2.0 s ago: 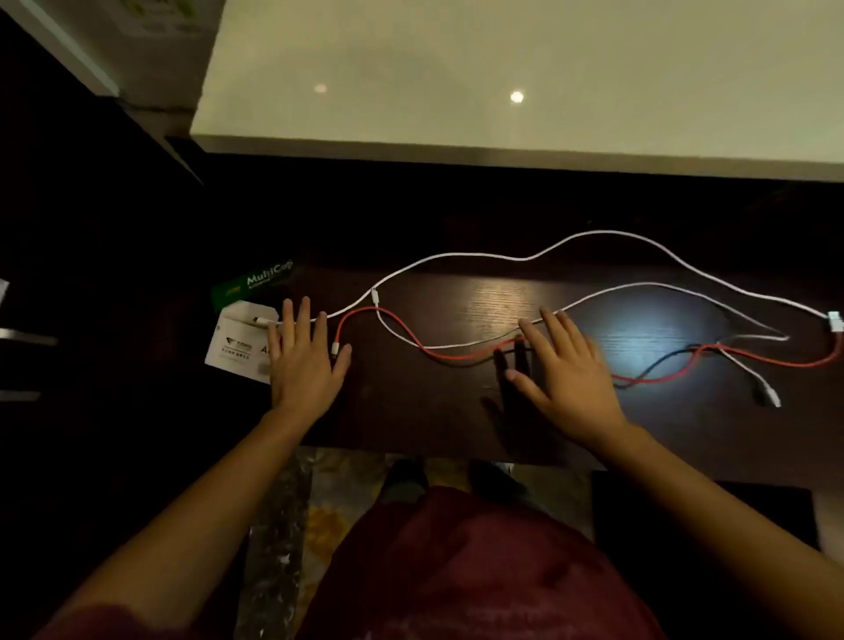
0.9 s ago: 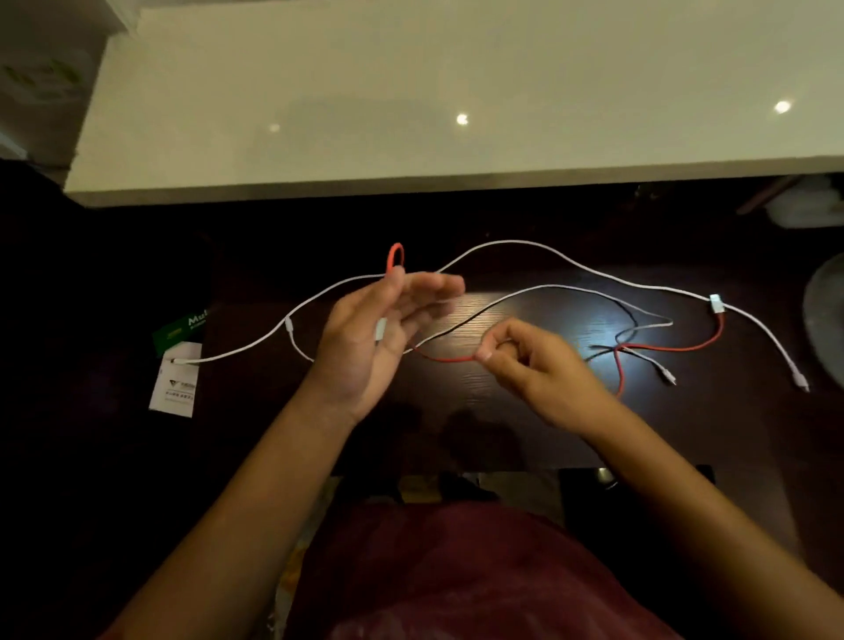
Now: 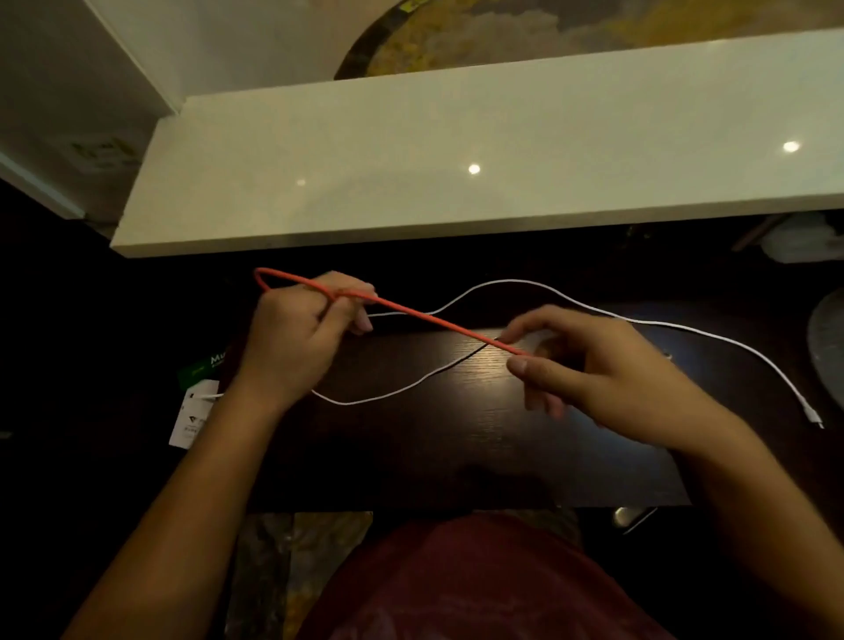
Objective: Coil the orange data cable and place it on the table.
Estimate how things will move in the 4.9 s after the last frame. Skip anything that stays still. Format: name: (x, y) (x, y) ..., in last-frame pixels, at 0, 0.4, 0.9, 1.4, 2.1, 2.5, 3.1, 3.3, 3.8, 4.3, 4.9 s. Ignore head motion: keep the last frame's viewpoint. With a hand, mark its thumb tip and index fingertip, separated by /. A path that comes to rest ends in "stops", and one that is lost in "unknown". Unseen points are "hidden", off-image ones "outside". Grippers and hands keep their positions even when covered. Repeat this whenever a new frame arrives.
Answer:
orange data cable: (435, 319) (460, 356) (476, 270) (435, 354) (432, 362) (450, 385) (427, 369) (441, 384) (474, 409) (442, 373) (425, 354)
left hand: (350, 286)/(372, 303) (387, 345)/(395, 333) (523, 416)/(552, 417) (414, 274)/(454, 248) (466, 361)/(483, 370) (476, 411)/(483, 396) (432, 380)/(454, 361) (442, 393)/(458, 396) (494, 432)/(488, 441) (514, 406)/(547, 418) (453, 363)/(460, 322)
right hand: (513, 365)/(507, 351) (548, 378)/(510, 402) (588, 253)/(557, 273) (475, 374)/(480, 414) (500, 369)/(489, 382) (499, 377)/(502, 385) (491, 415)/(499, 426) (506, 368)/(506, 386) (512, 372)/(525, 381) (507, 343)/(506, 374) (477, 430)/(514, 456)

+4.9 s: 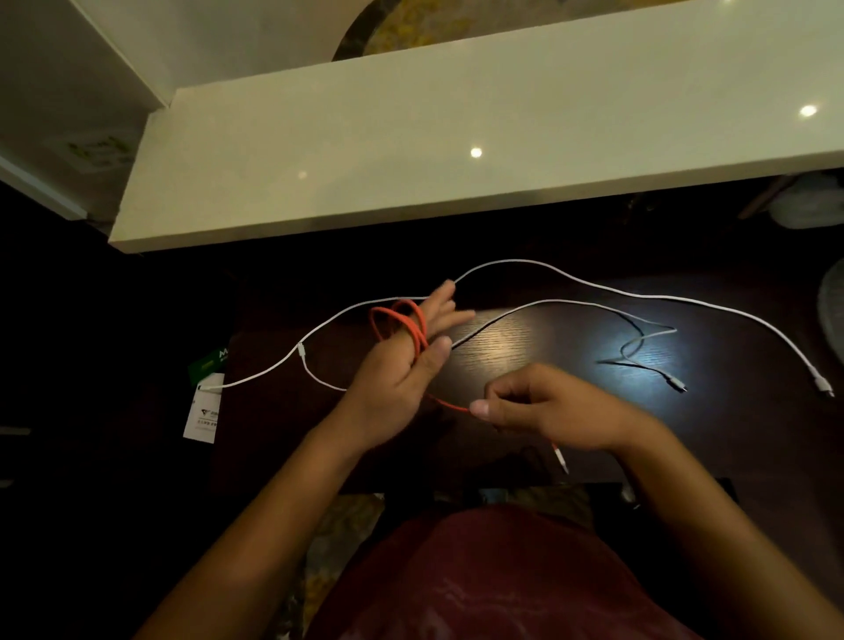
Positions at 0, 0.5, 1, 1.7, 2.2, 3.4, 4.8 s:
orange data cable: (415, 333) (456, 354) (458, 367) (449, 339) (399, 318) (472, 372) (432, 349)
left hand: (444, 341)/(451, 300) (468, 386)/(491, 355) (482, 396)/(498, 357) (519, 366)/(549, 347) (450, 326)/(441, 268) (478, 386)/(533, 396) (438, 324)/(464, 331)
right hand: (470, 406)/(507, 431) (492, 396)/(497, 409) (513, 408)/(510, 420) (524, 297)/(525, 322) (431, 412)/(441, 444) (501, 331)/(510, 335) (451, 359)/(434, 359)

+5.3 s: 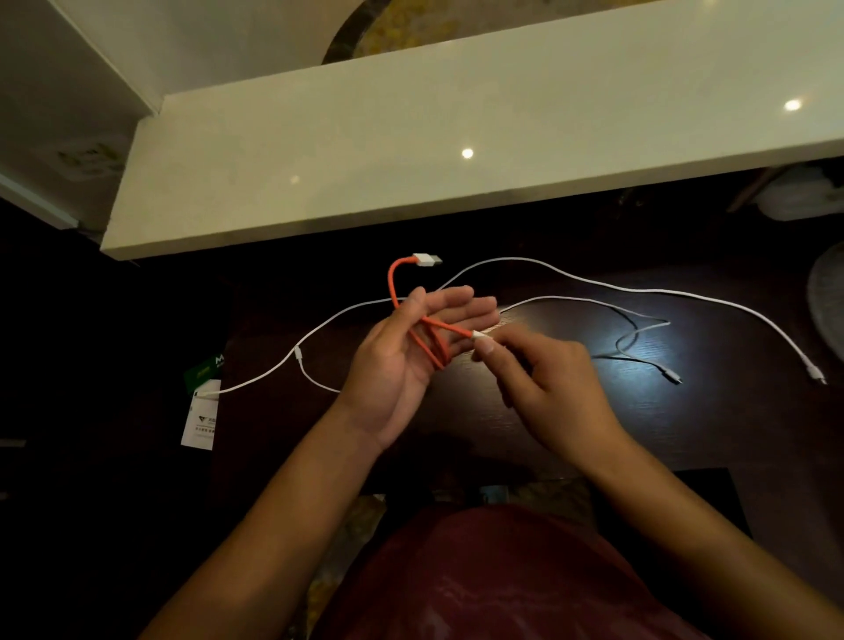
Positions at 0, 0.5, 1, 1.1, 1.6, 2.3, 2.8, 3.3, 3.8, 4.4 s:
orange data cable: (429, 330) (433, 334) (448, 334) (451, 333) (441, 321) (417, 322) (450, 347) (442, 361) stops
left hand: (419, 294)/(470, 299) (413, 291)/(472, 291) (431, 297)/(482, 303) (435, 291)/(487, 306) (423, 287)/(482, 287) (404, 290)/(460, 301) (439, 308)/(433, 367) (447, 339)/(425, 381) (418, 296)/(396, 370) (408, 315)/(422, 403)
right hand: (480, 340)/(474, 353) (468, 342)/(460, 334) (455, 362)/(451, 340) (456, 364)/(448, 347) (457, 335)/(463, 300) (440, 343)/(436, 332) (466, 310)/(449, 312) (513, 286)/(500, 286) (449, 360)/(436, 354) (471, 378)/(453, 380)

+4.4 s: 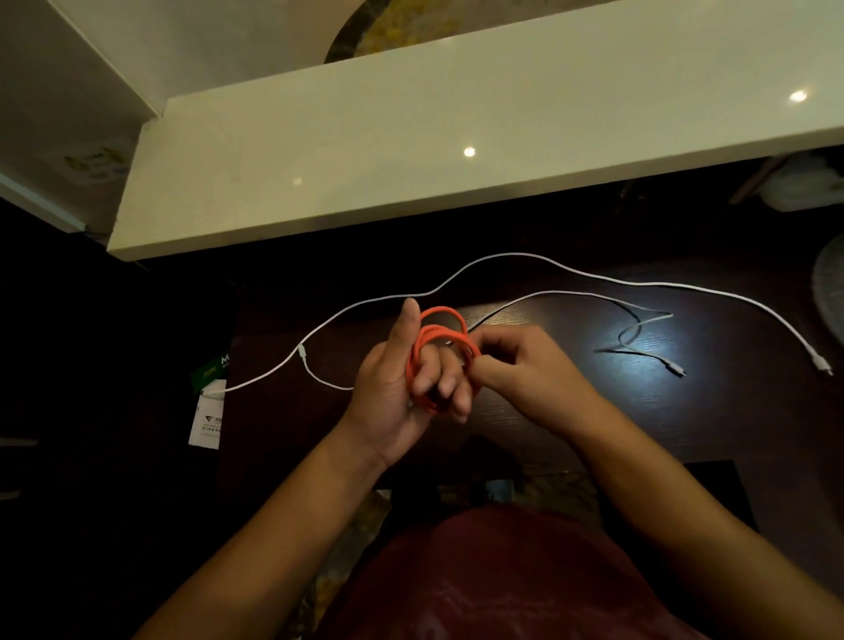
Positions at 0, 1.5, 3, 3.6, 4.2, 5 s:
orange data cable: (443, 350) (453, 360) (457, 357) (448, 354) (437, 361) (446, 367)
left hand: (408, 308)/(422, 394) (434, 329)/(445, 344) (433, 314)/(457, 330) (426, 324)/(439, 313) (414, 338)/(428, 342) (427, 328)/(443, 315)
right hand: (471, 370)/(454, 372) (454, 342)/(475, 332) (482, 324)/(470, 315) (453, 373)/(449, 322) (485, 323)/(472, 328) (468, 376)/(442, 365)

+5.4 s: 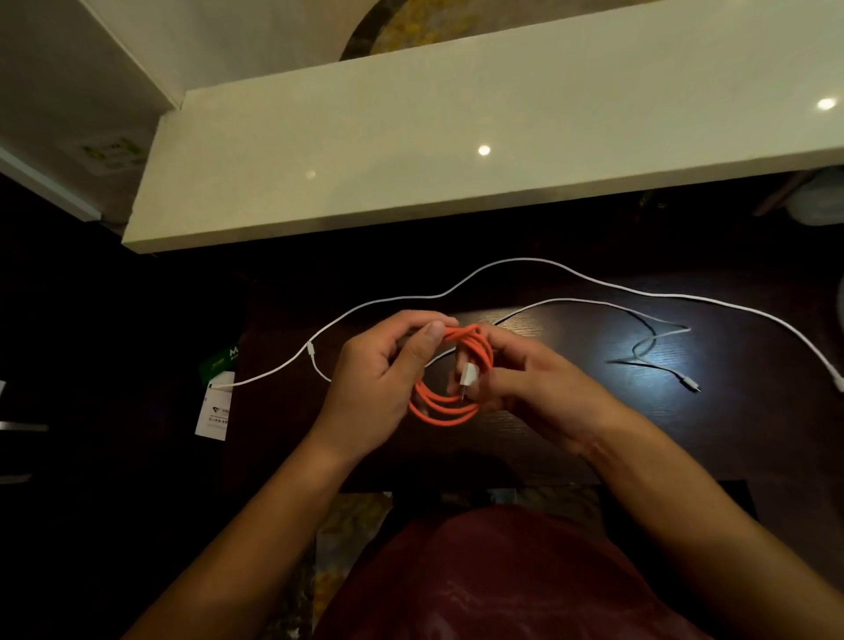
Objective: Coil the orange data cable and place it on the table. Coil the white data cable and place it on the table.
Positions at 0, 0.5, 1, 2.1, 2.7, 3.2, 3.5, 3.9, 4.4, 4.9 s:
orange data cable: (451, 375) (454, 373) (434, 346) (455, 338) (391, 367) (239, 427) (239, 458) (239, 453) (233, 450) (256, 456)
left hand: (434, 328)/(452, 323) (442, 314)/(461, 319) (419, 298)/(436, 299) (432, 313)/(450, 314) (377, 369)/(385, 349) (252, 428)/(256, 402) (241, 465)/(249, 441) (247, 458)/(253, 434) (244, 429)/(250, 419) (326, 390)/(338, 366)
right hand: (463, 392)/(450, 368) (470, 371)/(461, 376) (458, 346)/(435, 336) (481, 345)/(479, 335) (432, 362)/(434, 320) (289, 416)/(293, 392) (279, 448)/(285, 430) (277, 444)/(289, 427) (293, 428)/(302, 408) (410, 389)/(412, 375)

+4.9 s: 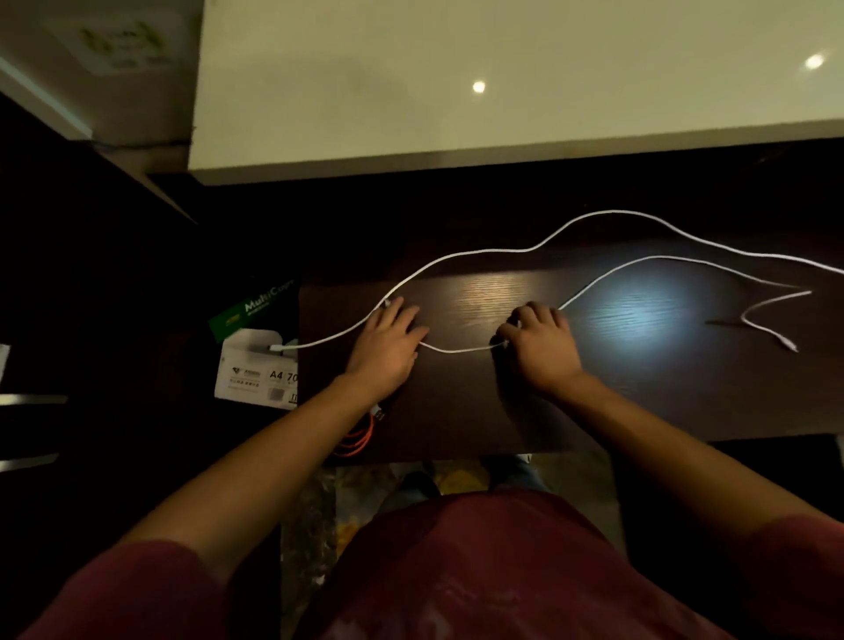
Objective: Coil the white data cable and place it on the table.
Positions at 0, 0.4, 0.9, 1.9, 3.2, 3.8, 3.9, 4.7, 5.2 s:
white data cable: (600, 278) (614, 294) (612, 185) (609, 236) (683, 204) (605, 272) (576, 254) (676, 240) (700, 196)
left hand: (411, 354)/(420, 328) (433, 339)/(428, 333) (550, 114)/(576, 159) outside outside outside outside outside/(756, 386) outside
right hand: (507, 352)/(504, 337) (534, 334)/(535, 330) (800, 210)/(793, 216) (743, 260)/(735, 282) outside outside/(828, 346) outside outside outside

